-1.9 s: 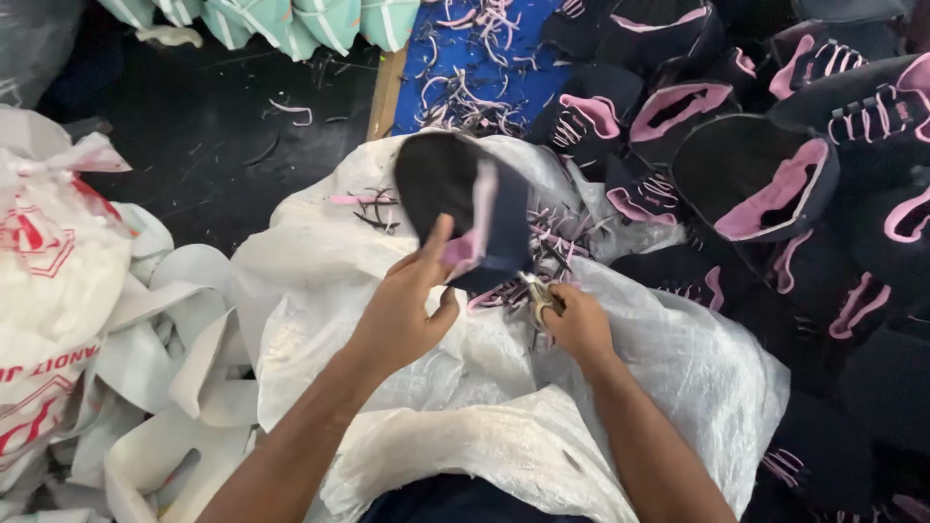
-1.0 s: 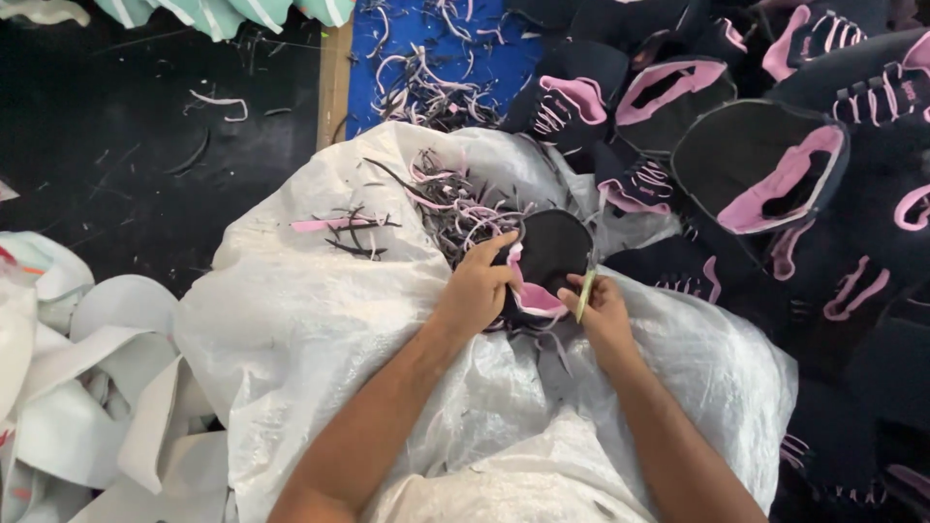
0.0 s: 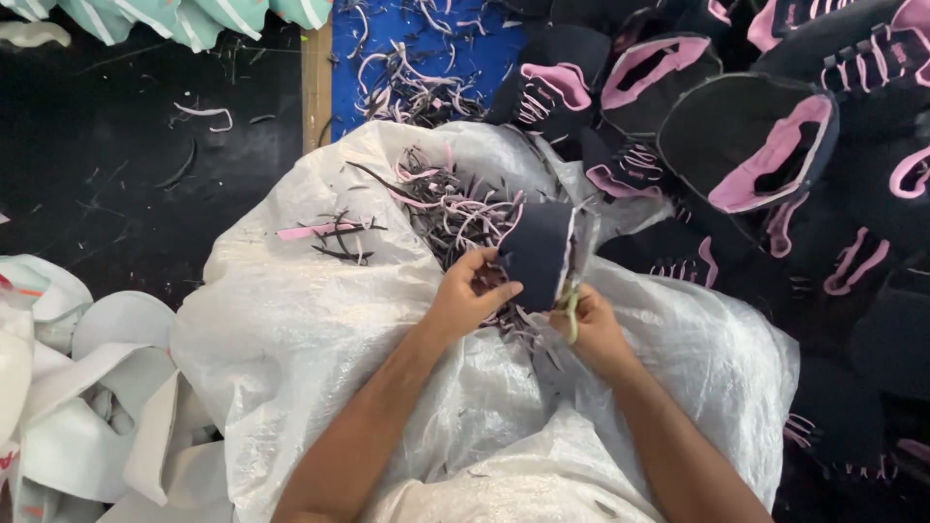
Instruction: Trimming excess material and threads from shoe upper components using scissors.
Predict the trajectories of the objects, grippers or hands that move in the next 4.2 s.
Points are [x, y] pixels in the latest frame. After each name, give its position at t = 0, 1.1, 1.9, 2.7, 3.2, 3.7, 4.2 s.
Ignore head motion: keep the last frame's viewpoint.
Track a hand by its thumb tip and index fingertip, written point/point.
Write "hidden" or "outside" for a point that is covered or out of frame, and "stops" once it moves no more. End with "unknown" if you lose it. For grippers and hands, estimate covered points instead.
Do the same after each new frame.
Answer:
navy shoe upper with pink lining: [539, 256] [462, 268] [492, 274] [486, 269] [493, 274] [497, 274] [482, 261]
scissors with yellowish handles: [573, 288] [531, 362] [534, 353] [536, 344] [539, 337] [543, 334] [530, 340]
left hand: [517, 290]/[503, 260] [446, 281]/[446, 269] [478, 294]/[473, 277] [476, 293]/[470, 278] [498, 308]/[491, 286] [504, 315]/[496, 291] [465, 286]/[464, 266]
right hand: [551, 317]/[552, 303] [525, 411]/[552, 368] [525, 406]/[545, 357] [522, 387]/[545, 371] [523, 379]/[542, 362] [525, 375]/[542, 358] [517, 382]/[544, 366]

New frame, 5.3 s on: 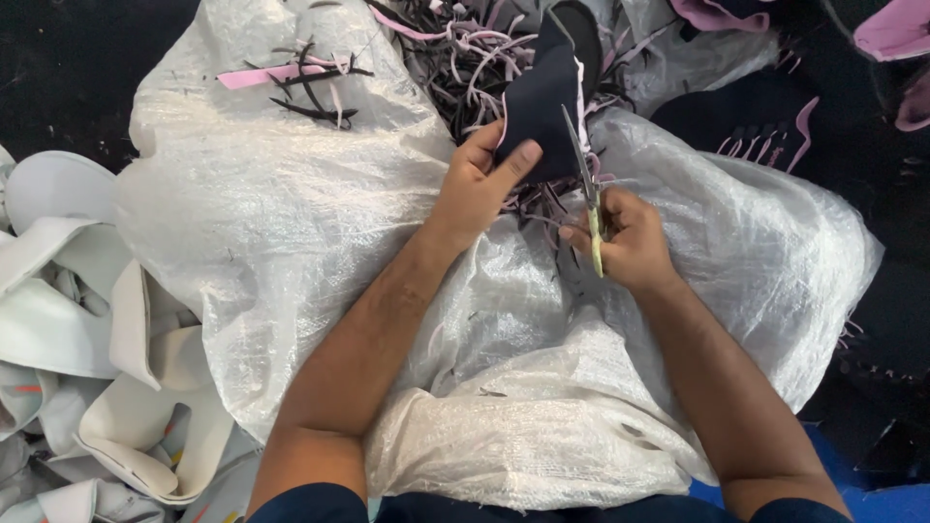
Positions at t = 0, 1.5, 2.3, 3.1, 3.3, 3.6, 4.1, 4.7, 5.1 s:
navy shoe upper with pink lining: [549, 93] [530, 92] [552, 97] [533, 87] [516, 83] [523, 85] [550, 165] [540, 109] [527, 77]
scissors with yellowish handles: [590, 192] [585, 195] [595, 192] [610, 170] [617, 162] [597, 171] [592, 179] stops
left hand: [531, 150]/[539, 122] [518, 141]/[526, 107] [549, 166]/[552, 140] [536, 159]/[543, 133] [444, 114]/[471, 94] [429, 108]/[471, 75] [516, 156]/[517, 132] [543, 174]/[540, 148] [515, 161]/[518, 164]
right hand: [564, 236]/[588, 225] [563, 231]/[585, 226] [570, 237]/[580, 232] [580, 210]/[587, 217] [581, 206]/[588, 213] [569, 216]/[580, 219] [555, 245]/[576, 187] [559, 230]/[575, 212] [570, 219]/[577, 218]

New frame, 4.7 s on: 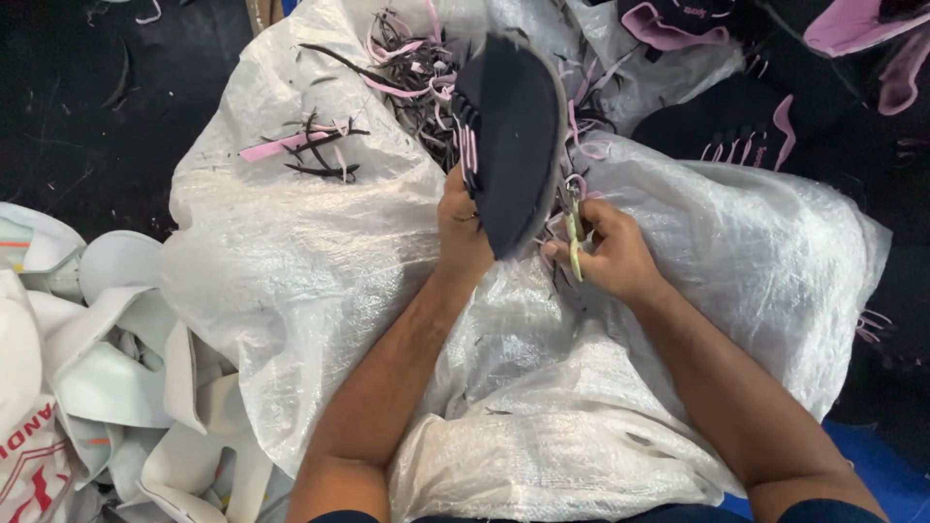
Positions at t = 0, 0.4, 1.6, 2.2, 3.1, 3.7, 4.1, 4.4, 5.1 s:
navy shoe upper with pink lining: [511, 142] [503, 114] [474, 143] [614, 230] [454, 155] [469, 154] [481, 161] [498, 182] [471, 186]
scissors with yellowish handles: [571, 208] [577, 203] [572, 217] [635, 117] [556, 214] [556, 205] [564, 199] stops
left hand: [523, 201]/[516, 178] [503, 190]/[506, 192] [507, 180]/[485, 136] [551, 252]/[542, 165] [470, 159]/[469, 152] [497, 175]/[497, 170] [517, 189]/[523, 199] [496, 245]/[494, 202] [459, 180]/[468, 158]
right hand: [550, 250]/[565, 232] [563, 238]/[570, 237] [557, 238]/[567, 246] [585, 215]/[587, 215] [534, 270]/[572, 229] [544, 247]/[572, 241] [559, 240]/[576, 240] [561, 230]/[585, 230] [557, 228]/[582, 223]

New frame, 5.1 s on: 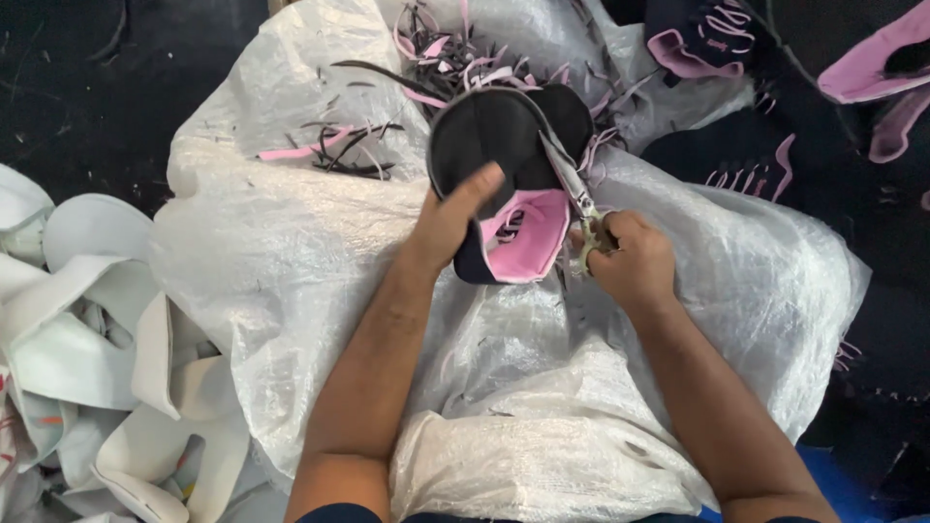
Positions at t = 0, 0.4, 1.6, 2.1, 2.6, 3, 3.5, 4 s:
navy shoe upper with pink lining: [498, 183] [492, 183] [523, 208] [509, 219] [509, 232] [515, 251] [537, 254] [588, 185]
scissors with yellowish handles: [584, 208] [587, 204] [600, 194] [600, 196] [610, 203] [630, 195] [645, 184] [705, 157]
left hand: [490, 176]/[497, 154] [460, 148]/[483, 139] [498, 167]/[519, 162] [496, 162]/[531, 163] [505, 170]/[530, 179] [517, 186]/[542, 192] [511, 167]/[556, 195] [447, 155]/[531, 122]
right hand: [576, 235]/[601, 232] [576, 240]/[611, 219] [612, 233]/[627, 211] [591, 223]/[625, 223] [609, 229]/[640, 228] [619, 226]/[657, 230] [610, 227]/[618, 239] [668, 187]/[649, 196]

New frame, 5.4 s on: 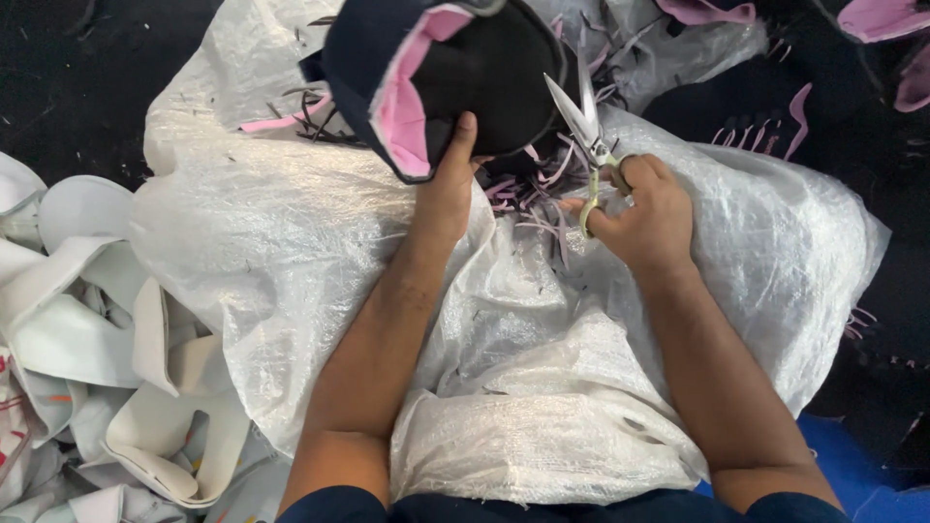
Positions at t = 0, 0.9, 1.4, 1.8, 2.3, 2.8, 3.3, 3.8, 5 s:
navy shoe upper with pink lining: [443, 80] [476, 84] [481, 82] [474, 83] [490, 89] [493, 96] [512, 98] [525, 110] [521, 104]
scissors with yellowish handles: [596, 151] [602, 150] [605, 146] [616, 147] [605, 150] [607, 150] [617, 143] stops
left hand: [468, 119]/[463, 95] [489, 135]/[486, 104] [482, 135]/[477, 108] [474, 130]/[472, 104] [486, 138]/[481, 110] [487, 144]/[485, 115] [505, 155]/[510, 133] [518, 169]/[529, 148] [517, 171]/[528, 151]
right hand: [565, 206]/[616, 184] [575, 196]/[623, 193] [584, 182]/[624, 182] [592, 180]/[631, 202] [589, 182]/[623, 198] [580, 192]/[628, 186] [594, 187]/[633, 197] [626, 192]/[634, 184] [607, 187]/[639, 192]

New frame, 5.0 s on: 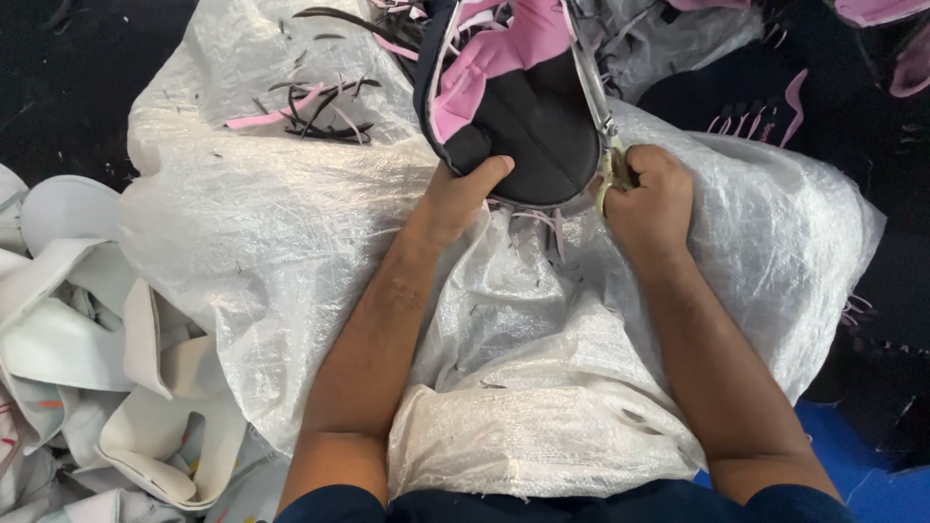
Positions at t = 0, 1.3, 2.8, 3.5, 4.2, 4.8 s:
navy shoe upper with pink lining: [509, 93] [496, 95] [581, 131] [570, 99] [513, 76] [459, 82]
scissors with yellowish handles: [607, 134] [612, 160] [706, 115] [665, 120] [593, 156] [635, 127]
left hand: [506, 163]/[516, 142] [491, 156]/[498, 126] [562, 180]/[526, 119] [543, 158]/[519, 120] [523, 140]/[494, 109] [438, 109]/[433, 77]
right hand: [598, 177]/[630, 181] [584, 210]/[594, 213] [624, 175]/[641, 159] [601, 164]/[610, 167] [559, 215]/[578, 195] [589, 177]/[600, 176]

